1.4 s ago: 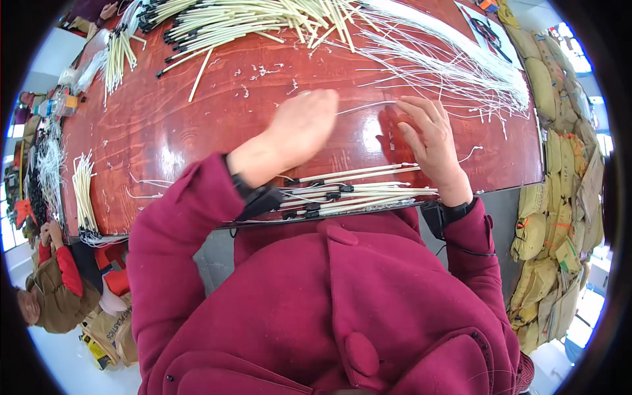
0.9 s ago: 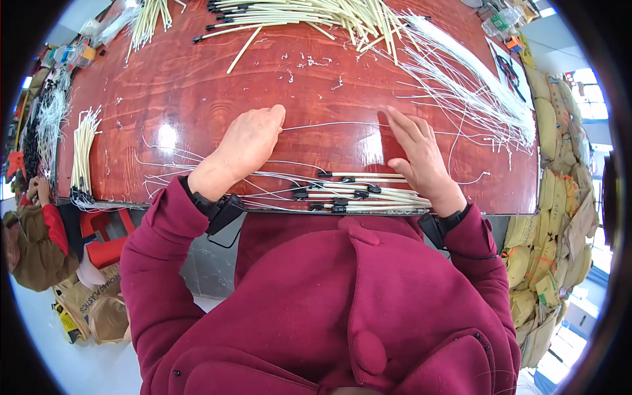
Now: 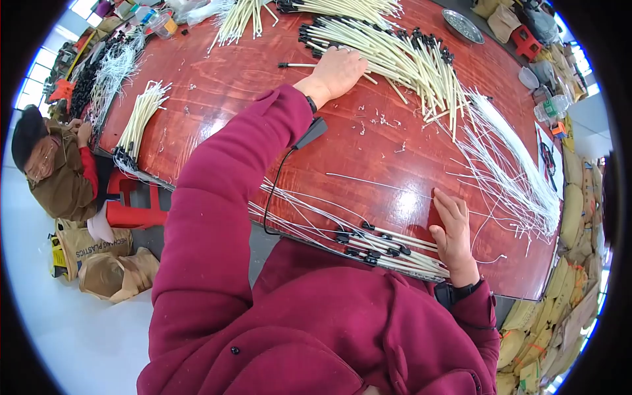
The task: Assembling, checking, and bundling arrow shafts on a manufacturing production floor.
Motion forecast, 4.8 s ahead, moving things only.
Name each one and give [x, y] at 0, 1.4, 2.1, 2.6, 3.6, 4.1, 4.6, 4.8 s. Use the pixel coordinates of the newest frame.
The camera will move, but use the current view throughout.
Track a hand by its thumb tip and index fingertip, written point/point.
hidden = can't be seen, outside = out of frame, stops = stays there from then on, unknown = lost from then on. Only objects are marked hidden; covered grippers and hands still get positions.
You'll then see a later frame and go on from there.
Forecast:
thin white string: [420, 195] [413, 191] [421, 200] [426, 199] [373, 221] [365, 217] [357, 213] [357, 213]
cream shaft with black tip: [329, 67] [267, 164] [358, 163] [362, 165] [391, 225] [399, 227] stops
thin white string: hidden hidden hidden hidden hidden [487, 201] [418, 176] [419, 179]
left hand: [355, 71]/[356, 68] [303, 171]/[307, 166] [389, 192]/[392, 188] [317, 160]/[319, 141] [379, 212]/[384, 203] [440, 183]/[441, 178] [321, 164]/[320, 161] [317, 162]/[316, 160]
right hand: [427, 227]/[437, 198] [425, 222]/[435, 195] [401, 226]/[414, 188] [411, 201]/[415, 171] [442, 232]/[446, 224] [459, 224]/[467, 207] [428, 209]/[441, 176] [425, 217]/[438, 182]

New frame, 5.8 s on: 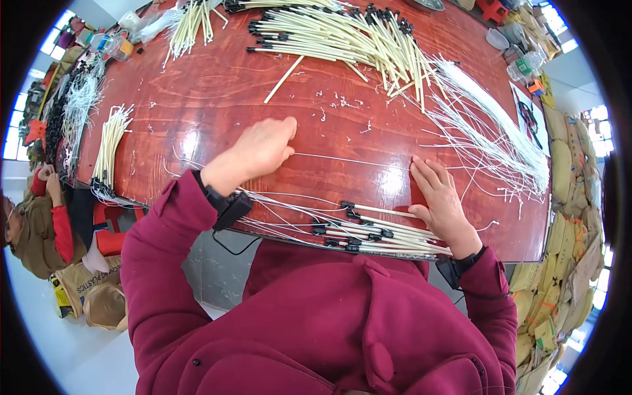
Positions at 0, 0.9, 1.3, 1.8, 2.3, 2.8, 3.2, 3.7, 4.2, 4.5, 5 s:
thin white string: [390, 166] [383, 163] [380, 162] [380, 162] [393, 142] [391, 142] [389, 145] [384, 153] [390, 166] [385, 163] [402, 164]
cream shaft with black tip: [296, 51] [241, 115] [223, 161] [228, 159] [293, 140] hidden hidden hidden [277, 141] [305, 143] [345, 146]
left hand: [290, 145]/[285, 136] [282, 115]/[286, 105] [255, 160]/[259, 151] [260, 158]/[264, 149] [320, 139]/[324, 136] [327, 128]/[345, 119] [328, 130]/[349, 120] [328, 132]/[350, 121] [316, 144]/[322, 135] [345, 152]/[345, 147] [325, 116]/[307, 107]

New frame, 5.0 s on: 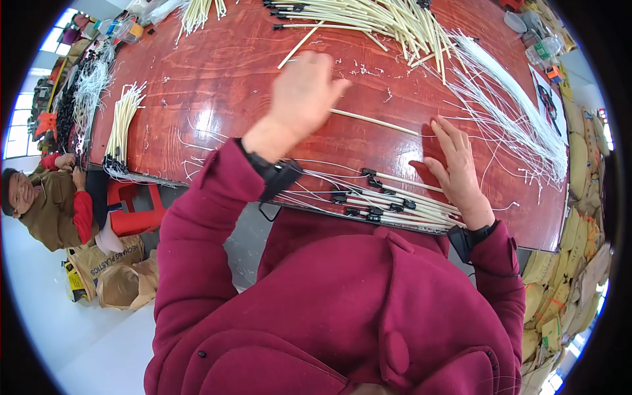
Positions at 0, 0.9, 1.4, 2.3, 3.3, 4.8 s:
thin white string: [425, 136] [339, 154] stops
cream shaft with black tip: [365, 118] [392, 170] [396, 174] stops
thin white string: hidden hidden [495, 132] [428, 128] [413, 134] [403, 129]
cream shaft with black tip: [321, 26] [321, 26] [321, 26] [321, 26] [321, 26] [244, 134]
left hand: [346, 85]/[327, 76] [206, 114]/[200, 104] [432, 131]/[425, 117] [325, 133]/[323, 128] [308, 120]/[306, 116] [262, 132]/[266, 125]
right hand: [426, 160]/[434, 123] [430, 179]/[433, 174] [456, 175]/[459, 161] [440, 153]/[448, 121] [429, 174]/[438, 134] [429, 172]/[438, 132]

